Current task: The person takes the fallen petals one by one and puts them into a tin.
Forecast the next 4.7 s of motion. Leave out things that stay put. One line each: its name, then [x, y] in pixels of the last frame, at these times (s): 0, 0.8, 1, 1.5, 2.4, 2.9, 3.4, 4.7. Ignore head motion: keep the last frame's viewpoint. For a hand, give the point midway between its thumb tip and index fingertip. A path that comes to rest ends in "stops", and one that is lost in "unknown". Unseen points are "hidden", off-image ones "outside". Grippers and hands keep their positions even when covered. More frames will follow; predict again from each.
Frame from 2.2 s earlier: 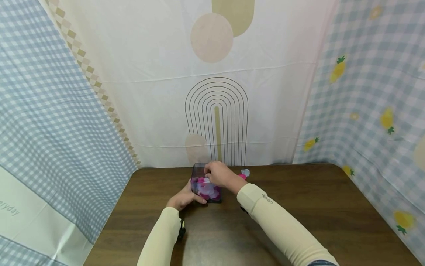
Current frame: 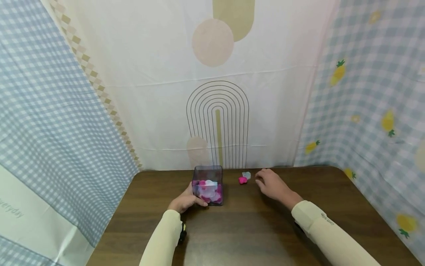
bunch of bright pink and pale blue petals: [244, 178] [244, 178] [244, 178] [245, 178] [241, 177] [243, 178] [243, 178] [236, 174]
right hand: [257, 179] [256, 184] [254, 183] [247, 178] [244, 177] [245, 179] [245, 180] [238, 175]

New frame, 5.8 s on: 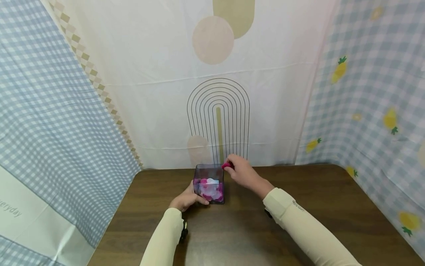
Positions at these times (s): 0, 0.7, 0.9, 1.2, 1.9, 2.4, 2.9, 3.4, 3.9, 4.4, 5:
bunch of bright pink and pale blue petals: [228, 165] [208, 173] [207, 175] [207, 175] [207, 175] [207, 175] [208, 185] stops
right hand: [226, 168] [209, 175] [210, 175] [209, 175] [209, 175] [210, 175] [207, 176] [207, 175] [231, 165] [267, 182] [273, 187]

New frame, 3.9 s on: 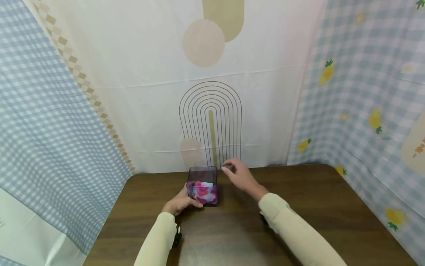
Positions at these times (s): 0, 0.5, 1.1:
right hand: [224, 168] [261, 184] [267, 189]

